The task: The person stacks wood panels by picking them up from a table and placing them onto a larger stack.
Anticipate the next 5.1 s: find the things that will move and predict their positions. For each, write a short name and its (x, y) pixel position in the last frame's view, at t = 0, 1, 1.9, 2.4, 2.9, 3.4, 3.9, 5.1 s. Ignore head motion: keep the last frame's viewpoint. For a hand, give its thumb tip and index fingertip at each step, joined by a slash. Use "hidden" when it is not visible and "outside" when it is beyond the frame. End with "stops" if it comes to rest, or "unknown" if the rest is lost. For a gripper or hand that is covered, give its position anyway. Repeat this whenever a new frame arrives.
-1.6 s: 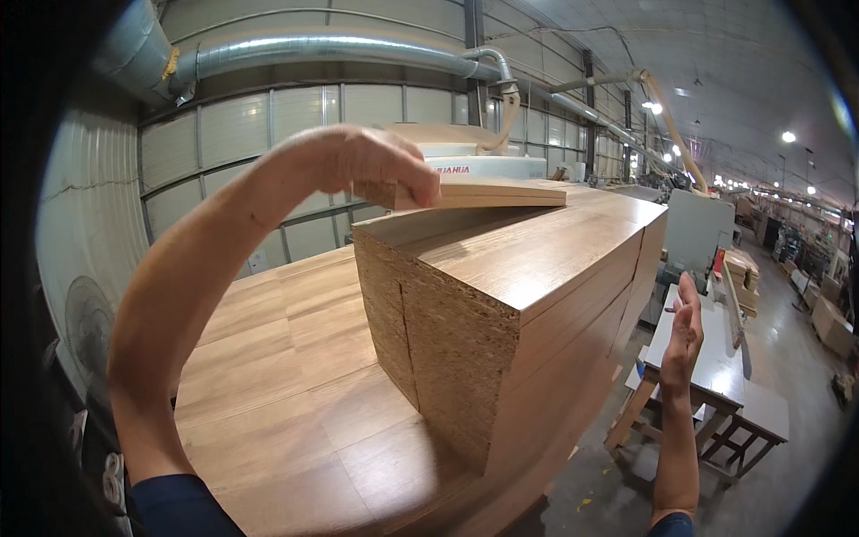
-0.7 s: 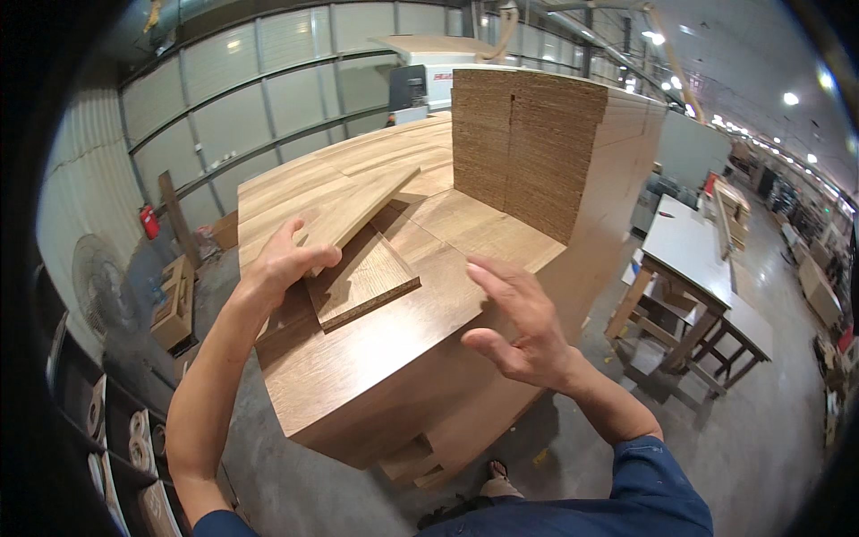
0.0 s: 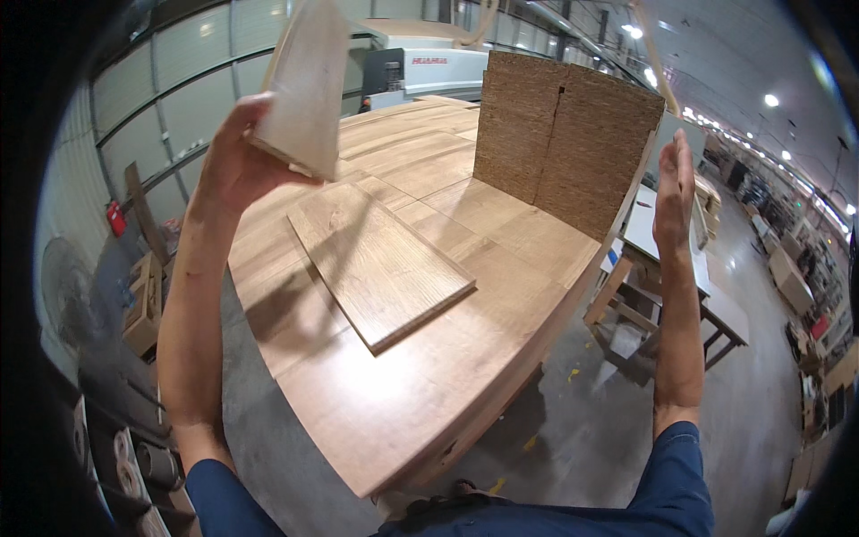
small wood panel: (303, 91) (422, 87) (444, 84) (462, 83) (469, 83) (478, 87) (496, 88) (446, 145)
left hand: (290, 100)/(317, 110) (446, 108)/(459, 103) (465, 110)/(480, 114) (477, 106)/(490, 107) (482, 106)/(494, 108) (495, 103)/(505, 103) (514, 102)/(520, 97) (467, 163)/(479, 152)
right hand: (672, 147)/(678, 135) (702, 112)/(662, 118) (705, 119)/(673, 128) (707, 116)/(671, 126) (698, 110)/(663, 121) (704, 113)/(670, 124) (710, 118)/(679, 128) (641, 189)/(657, 218)

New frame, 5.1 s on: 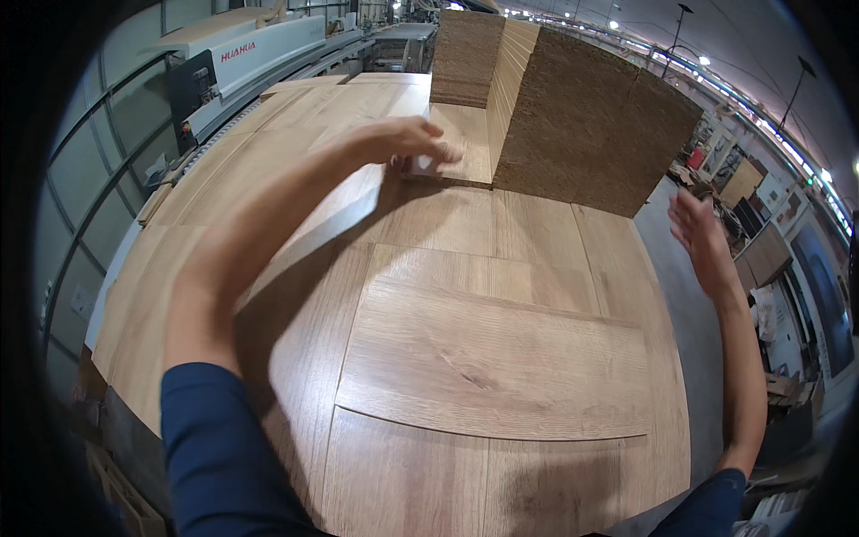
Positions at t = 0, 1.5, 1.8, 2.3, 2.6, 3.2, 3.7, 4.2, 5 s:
small wood panel: (490, 365) (453, 62) (495, 90) (495, 80) (492, 76) (502, 73) (494, 41) (426, 62) (441, 72)
left hand: (452, 166)/(436, 142) (454, 43)/(459, 72) (514, 52)/(518, 73) (512, 47)/(515, 64) (507, 39)/(517, 56) (511, 37)/(524, 53) (496, 59)/(494, 39) (400, 82)/(409, 67) (409, 86)/(397, 75)
right hand: (711, 203)/(681, 195) (724, 91)/(679, 95) (711, 83)/(648, 78) (694, 75)/(643, 74) (702, 81)/(645, 76) (694, 77)/(641, 74) (706, 87)/(644, 75) (704, 85)/(649, 76) (697, 144)/(652, 131)

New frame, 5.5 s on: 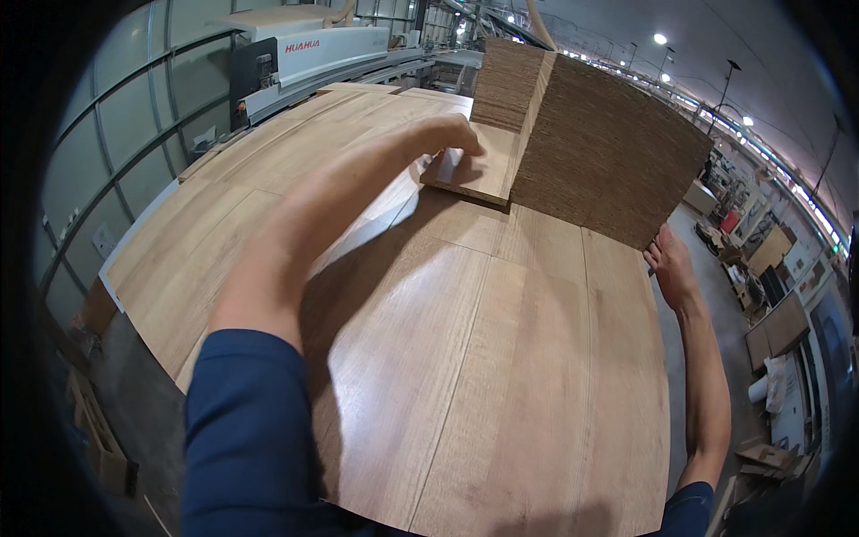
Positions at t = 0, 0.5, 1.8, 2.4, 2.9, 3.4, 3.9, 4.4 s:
left hand: (484, 158)/(465, 159) (458, 182)/(446, 169) (447, 174)/(433, 148) (120, 421)/(106, 389) (186, 445)/(188, 440) (156, 397)/(162, 397) (140, 286)/(143, 288) (163, 219)/(155, 207)
right hand: (664, 224)/(662, 242) (646, 238)/(646, 247) (561, 430)/(548, 430) (458, 511)/(456, 509) (310, 476)/(313, 480) (158, 372)/(161, 378) (163, 257)/(162, 263) (179, 213)/(179, 217)

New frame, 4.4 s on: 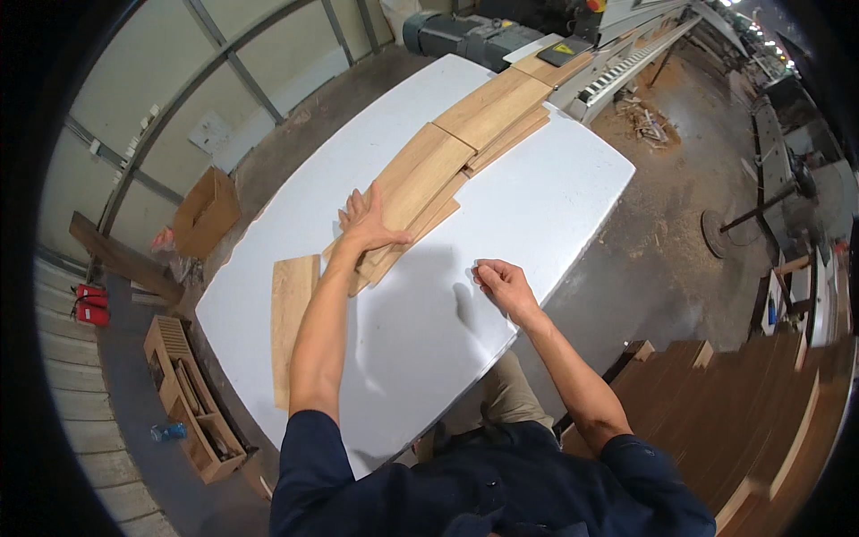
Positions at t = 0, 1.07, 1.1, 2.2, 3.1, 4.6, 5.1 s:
small wood panel: (407, 185) (489, 274) (489, 274) hidden hidden hidden hidden
small wood panel: hidden (403, 206) (405, 208) (483, 280) hidden hidden hidden
small wood panel: (493, 107) (493, 107) (493, 107) (421, 175) (499, 248) hidden hidden
small wood panel: hidden hidden hidden (500, 103) (495, 115) (501, 258) hidden
small wood panel: hidden hidden hidden hidden hidden (497, 114) (520, 238)
left hand: (406, 236)/(370, 181) (421, 244)/(391, 195) (423, 245)/(393, 196) (431, 226)/(394, 177) (492, 144)/(473, 97) (494, 158)/(464, 112) (482, 321)/(472, 256)
right hand: (481, 268)/(473, 267) (567, 253)/(577, 232) (567, 257)/(578, 235) (530, 258)/(540, 222) (474, 295)/(474, 250) (573, 211)/(583, 196) (479, 259)/(480, 209)

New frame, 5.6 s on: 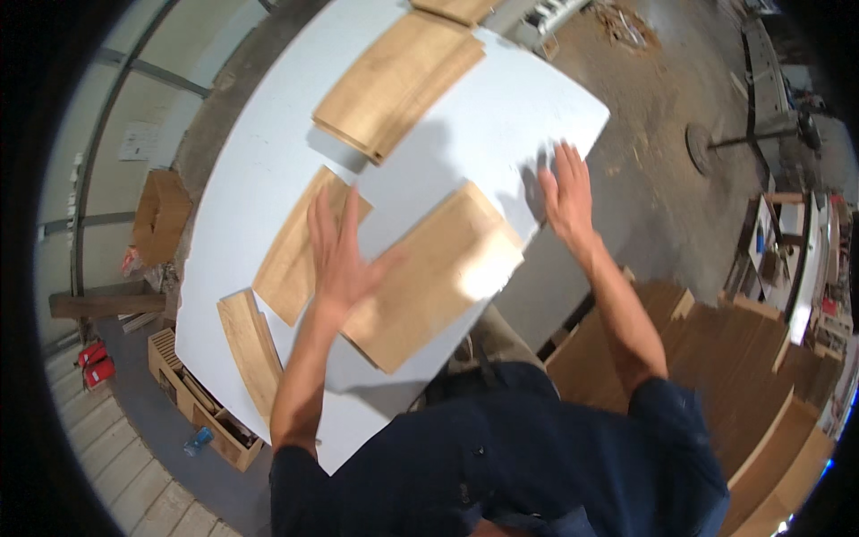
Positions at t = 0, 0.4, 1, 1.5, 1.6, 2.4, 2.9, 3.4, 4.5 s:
small wood panel: (389, 78) (373, 96) (423, 284) (425, 281) (425, 281) hidden hidden hidden hidden
small wood panel: (298, 248) (298, 248) (298, 248) (307, 241) (304, 251) (431, 280) (431, 280) hidden hidden
small wood panel: hidden hidden hidden hidden hidden (389, 79) (381, 88) (423, 302) (433, 292)
small wood panel: hidden hidden hidden hidden hidden hidden hidden (385, 103) (391, 83)
left hand: (402, 260)/(351, 190) (392, 146)/(355, 93) (416, 352)/(389, 291) (324, 272)/(294, 218) (323, 273)/(293, 218) (432, 273)/(395, 210) (391, 156)/(345, 98) (427, 357)/(399, 302) (407, 141)/(361, 87)
right hand: (542, 172)/(560, 147) (541, 226)/(553, 194) (438, 194)/(455, 147) (555, 202)/(554, 185) (550, 210)/(551, 190) (536, 166)/(551, 140) (541, 225)/(549, 190) (397, 287)/(390, 216) (558, 207)/(568, 179)

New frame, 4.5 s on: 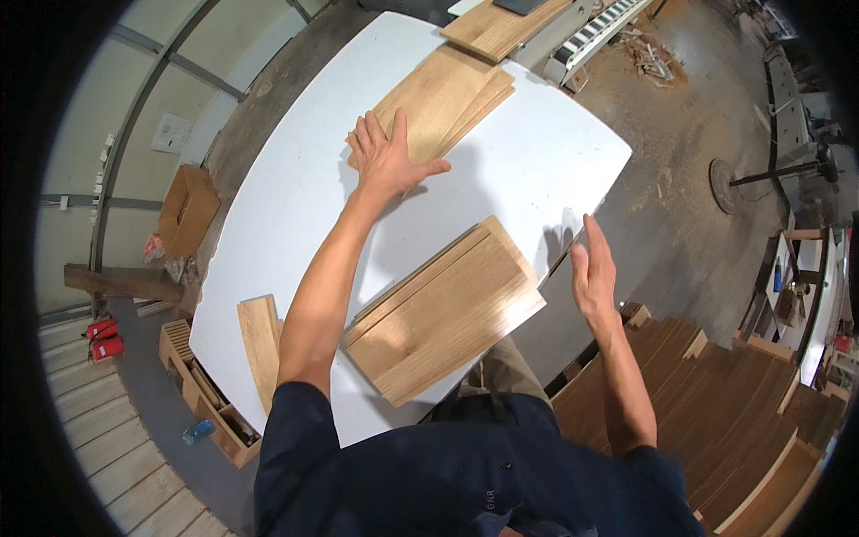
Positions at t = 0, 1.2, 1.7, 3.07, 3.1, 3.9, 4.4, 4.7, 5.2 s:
small wood panel: (427, 110) (446, 312) (446, 312) hidden hidden hidden hidden hidden hidden
small wood panel: hidden hidden (416, 117) (427, 316) (427, 318) hidden hidden hidden hidden
stack of small wood panels: hidden hidden hidden (427, 318) (428, 321) (409, 320) (407, 309) (433, 348) (469, 516)
left hand: (438, 168)/(398, 111) (443, 269)/(399, 194) (429, 164)/(394, 110) (369, 349)/(374, 332) (370, 350)/(374, 331) (368, 383)/(317, 317) (353, 372)/(331, 331) (343, 355)/(336, 314) (452, 498)/(472, 467)
right hand: (576, 244)/(589, 217) (582, 234)/(589, 218) (561, 258)/(575, 225) (473, 276)/(510, 262) (476, 277)/(511, 263) (482, 372)/(498, 251) (475, 356)/(488, 261) (479, 396)/(525, 333) outside/(515, 527)

